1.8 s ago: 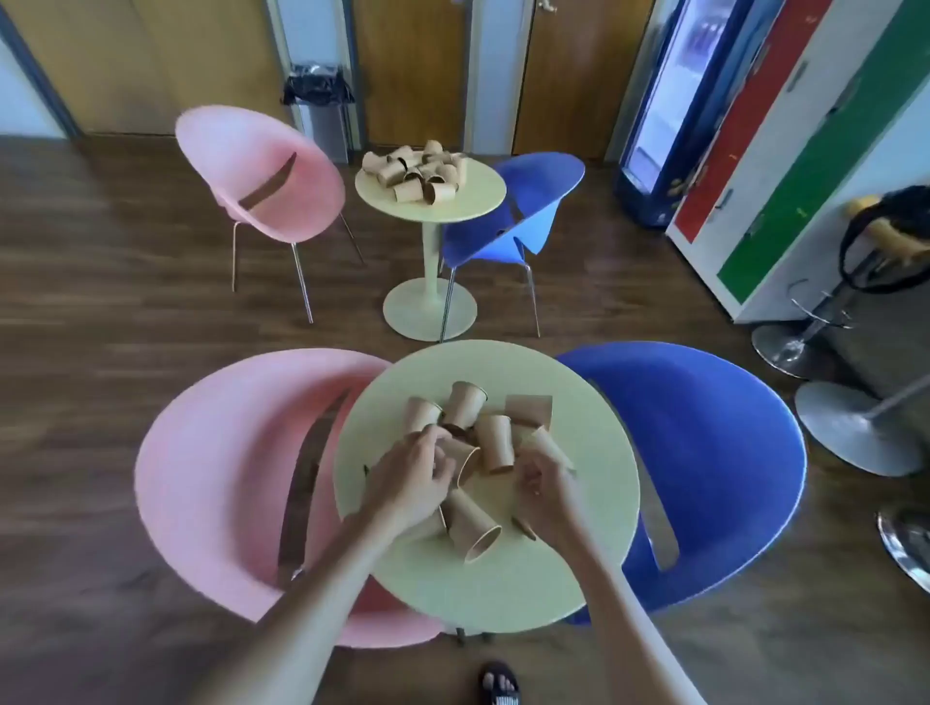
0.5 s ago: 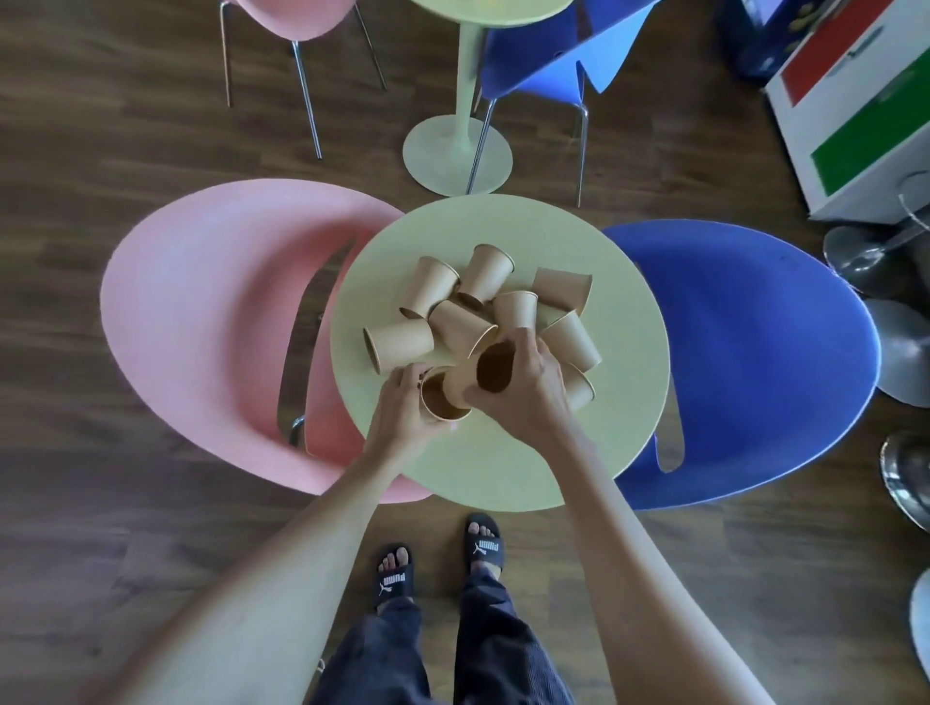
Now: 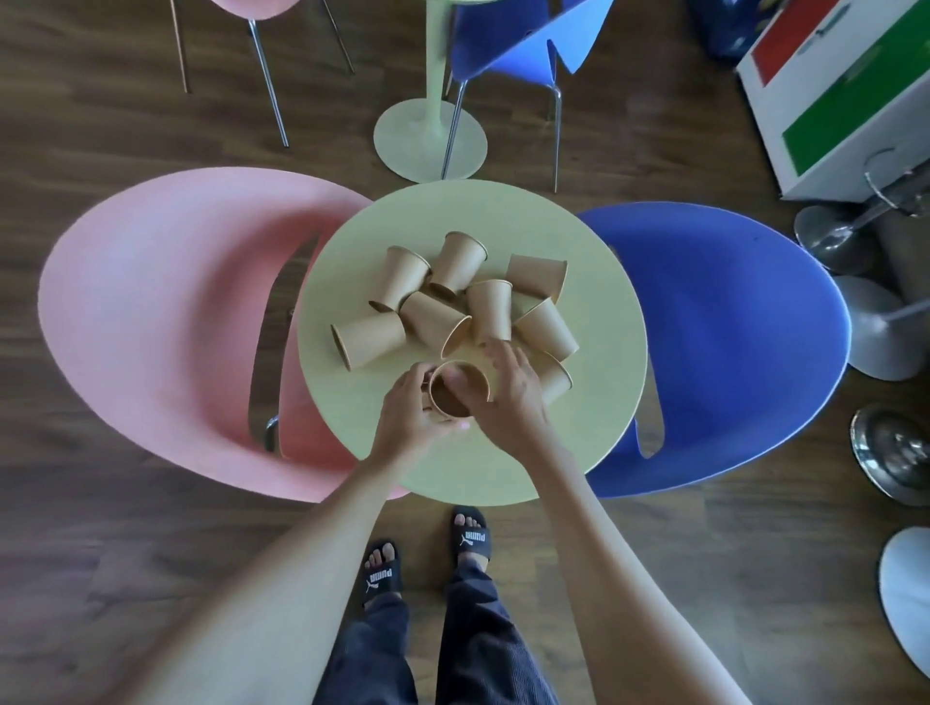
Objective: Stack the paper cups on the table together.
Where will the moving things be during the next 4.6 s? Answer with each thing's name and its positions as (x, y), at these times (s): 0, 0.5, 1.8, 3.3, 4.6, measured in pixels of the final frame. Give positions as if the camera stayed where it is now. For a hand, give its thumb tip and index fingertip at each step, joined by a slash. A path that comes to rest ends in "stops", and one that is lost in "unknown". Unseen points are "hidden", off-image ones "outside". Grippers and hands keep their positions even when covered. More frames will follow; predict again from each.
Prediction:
brown paper cup: (453, 395) (468, 390) (497, 376) (512, 371) (543, 372)
brown paper cup: (549, 378) (545, 376) (536, 349) hidden hidden
brown paper cup: (546, 330) (546, 330) (546, 330) (516, 362) hidden
brown paper cup: (436, 323) (436, 323) (436, 323) (436, 323) (543, 312)
left hand: (469, 428)/(445, 378) (482, 423)/(454, 367) (508, 407)/(484, 357) (480, 395)/(486, 351) (561, 328)/(513, 276)
right hand: (445, 377)/(479, 346) (523, 369)/(561, 386) (544, 359)/(573, 320) (503, 393)/(548, 338) (510, 384)/(554, 351)

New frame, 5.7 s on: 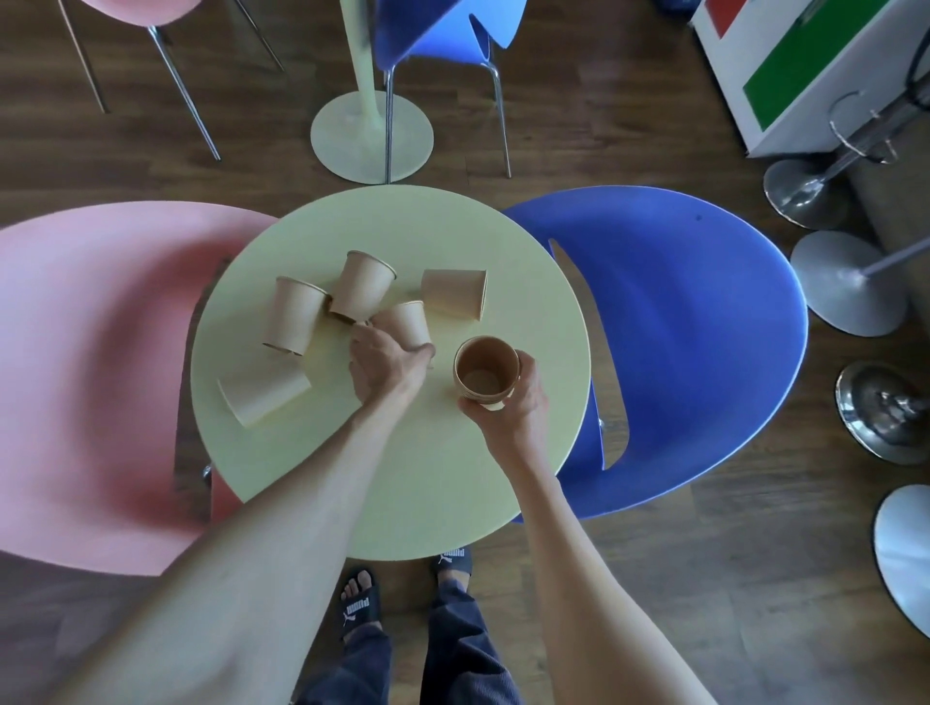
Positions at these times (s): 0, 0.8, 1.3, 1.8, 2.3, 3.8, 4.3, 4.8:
brown paper cup: (487, 388) (492, 382) (523, 360) (523, 361) (504, 367) (451, 339) (421, 354) (381, 382)
brown paper cup: (403, 324) (490, 358) (524, 335) (523, 335) hidden hidden hidden hidden
brown paper cup: (453, 294) (453, 294) (472, 292) (472, 309) (488, 288) (448, 308) hidden hidden
brown paper cup: (362, 286) (362, 286) (362, 286) (362, 286) (362, 286) (397, 229) (393, 280) (373, 344)
left hand: (428, 349)/(370, 333) (516, 389)/(468, 308) (459, 326)/(465, 253) (456, 325)/(463, 284) (505, 302)/(455, 261) (412, 242)/(376, 211) (412, 298)/(359, 247) (300, 328)/(281, 305)
right hand: (463, 402)/(506, 357) (463, 396)/(504, 357) (496, 368)/(538, 332) (496, 369)/(541, 331) (471, 375)/(512, 336) (428, 350)/(464, 307) (379, 360)/(420, 319) (351, 398)/(390, 350)

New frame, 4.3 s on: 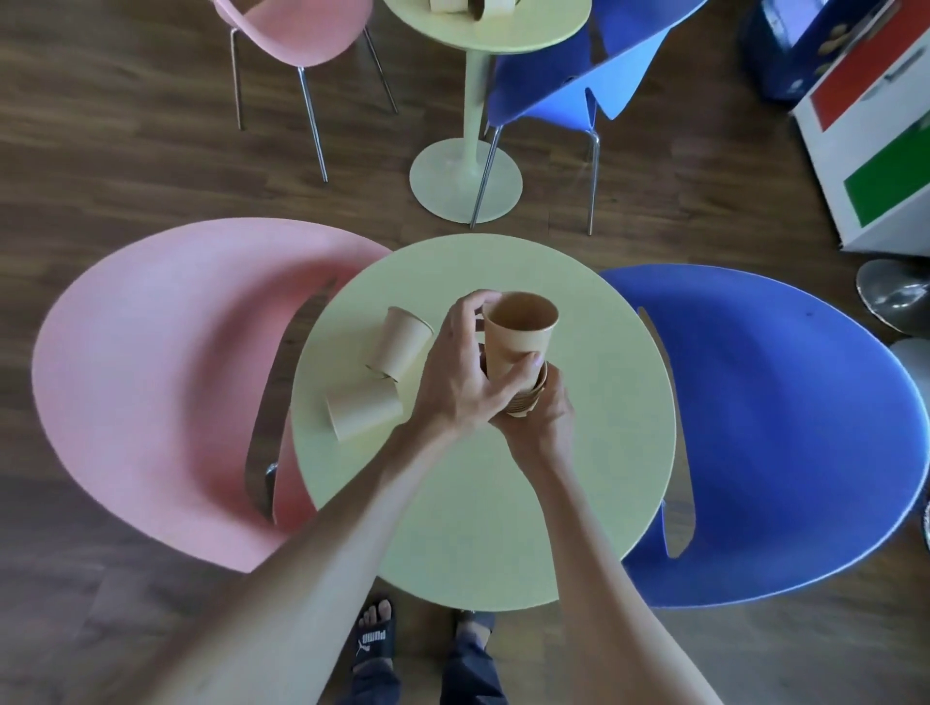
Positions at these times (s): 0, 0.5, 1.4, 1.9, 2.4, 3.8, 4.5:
brown paper cup: (520, 406) (474, 426) (465, 450) (472, 450) (485, 404) (491, 414) (483, 415)
brown paper cup: (517, 334) (473, 388) (469, 415) hidden hidden hidden hidden
brown paper cup: (363, 408) (363, 408) (407, 370) (471, 393) (488, 369) hidden hidden
brown paper cup: (400, 343) (400, 343) (400, 343) (400, 343) (403, 333) (488, 376) (493, 397)
left hand: (534, 355)/(492, 299) (429, 366)/(406, 339) (413, 405)/(369, 336) (485, 439)/(466, 352) (425, 355)/(382, 305) (493, 385)/(470, 332) (394, 356)/(386, 342)
right hand: (480, 404)/(523, 371) (446, 435)/(489, 395) (444, 466)/(487, 421) (444, 460)/(483, 412) (459, 415)/(501, 374) (456, 418)/(498, 378) (518, 416)/(563, 352)

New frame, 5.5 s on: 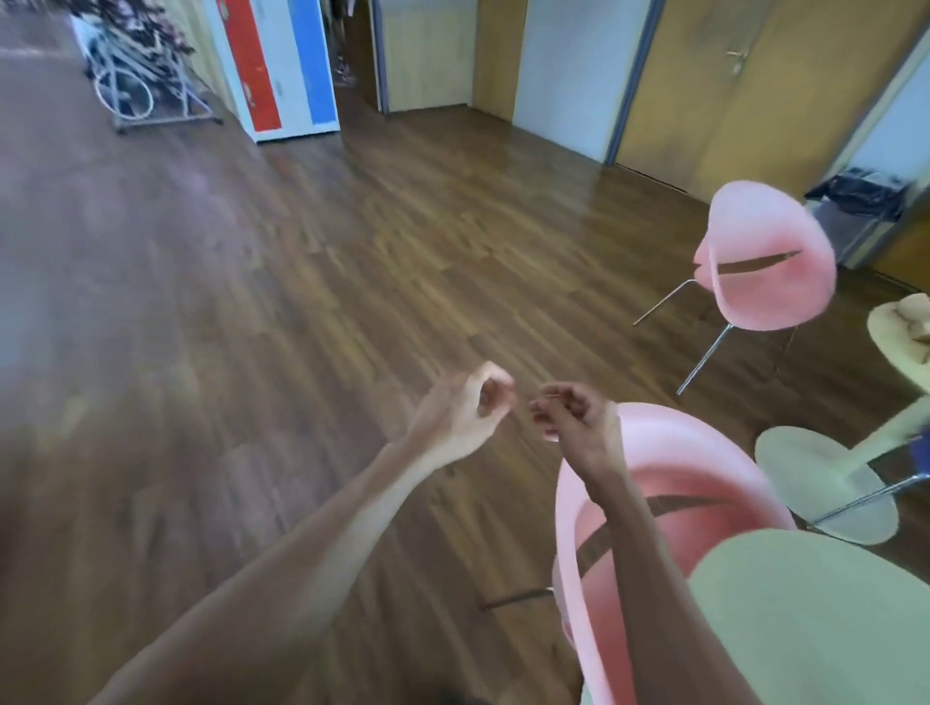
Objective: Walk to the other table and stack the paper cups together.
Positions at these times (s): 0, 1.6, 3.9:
left hand: (513, 397)/(509, 390) (781, 185)/(784, 187) (912, 332)/(926, 325)
right hand: (546, 403)/(540, 395) (782, 209)/(786, 203) outside

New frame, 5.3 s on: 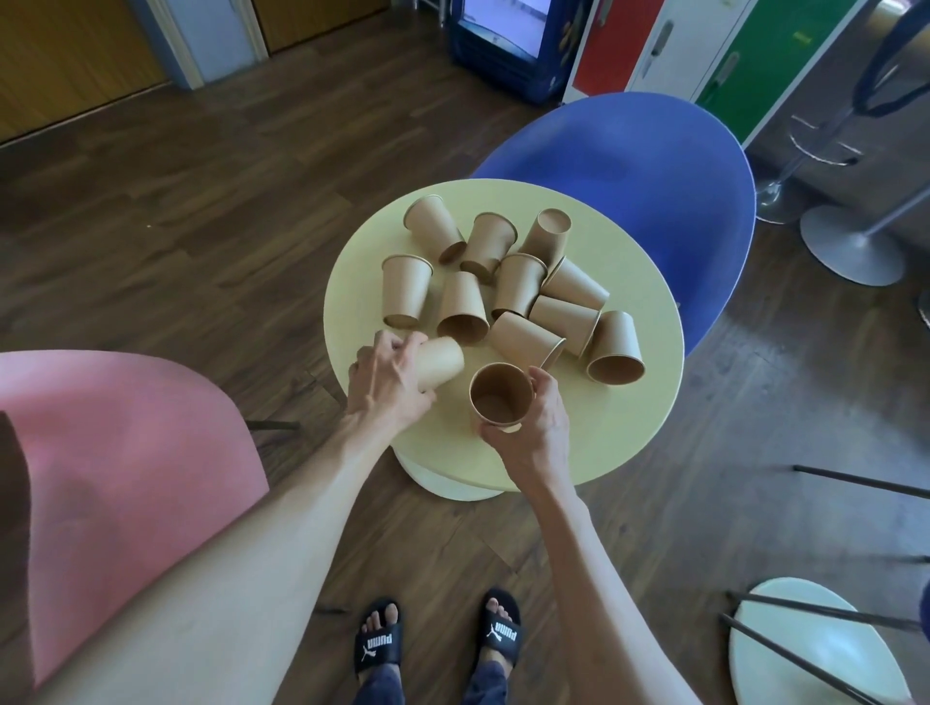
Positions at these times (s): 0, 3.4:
brown paper cup: (501, 404) (691, 406)
brown paper cup: (525, 342) (692, 385)
left hand: (428, 390)/(415, 337) (612, 336)/(614, 333)
right hand: (482, 426)/(528, 373) (663, 409)/(714, 377)

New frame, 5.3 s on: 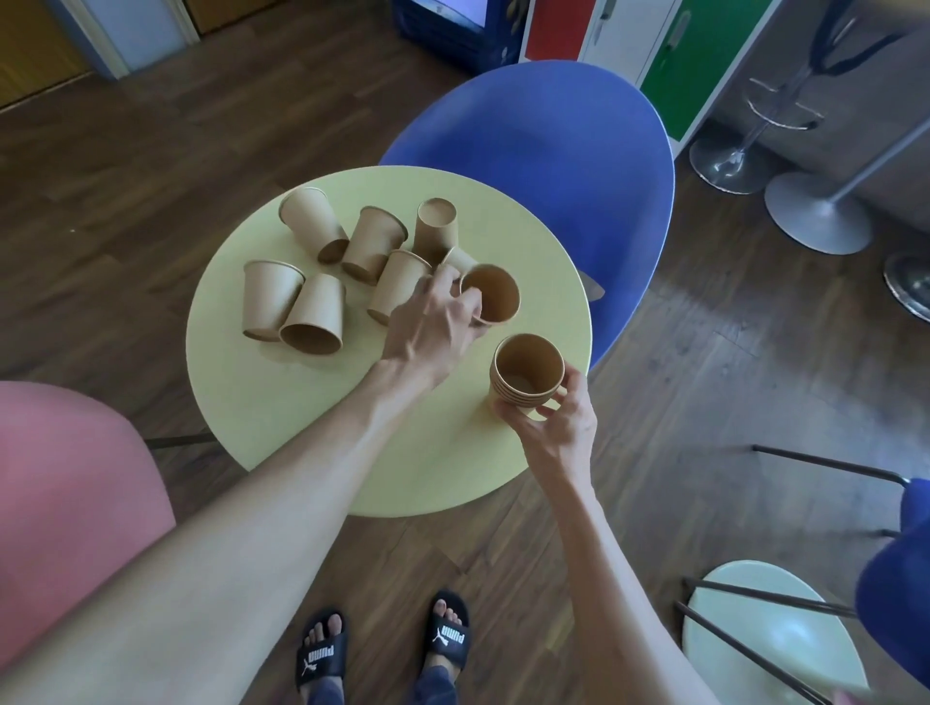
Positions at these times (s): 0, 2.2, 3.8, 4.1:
brown paper cup: (526, 392) (404, 375) (388, 366) (388, 353)
brown paper cup: (314, 314) (386, 345) hidden hidden
brown paper cup: (270, 299) (270, 299) (388, 339) (388, 329)
left hand: (480, 321)/(463, 307) (354, 287)/(354, 279) (427, 373)/(371, 309) (427, 364)/(359, 283)
right hand: (496, 402)/(546, 362) (377, 398)/(415, 339) (459, 370)/(464, 312) (449, 320)/(473, 260)

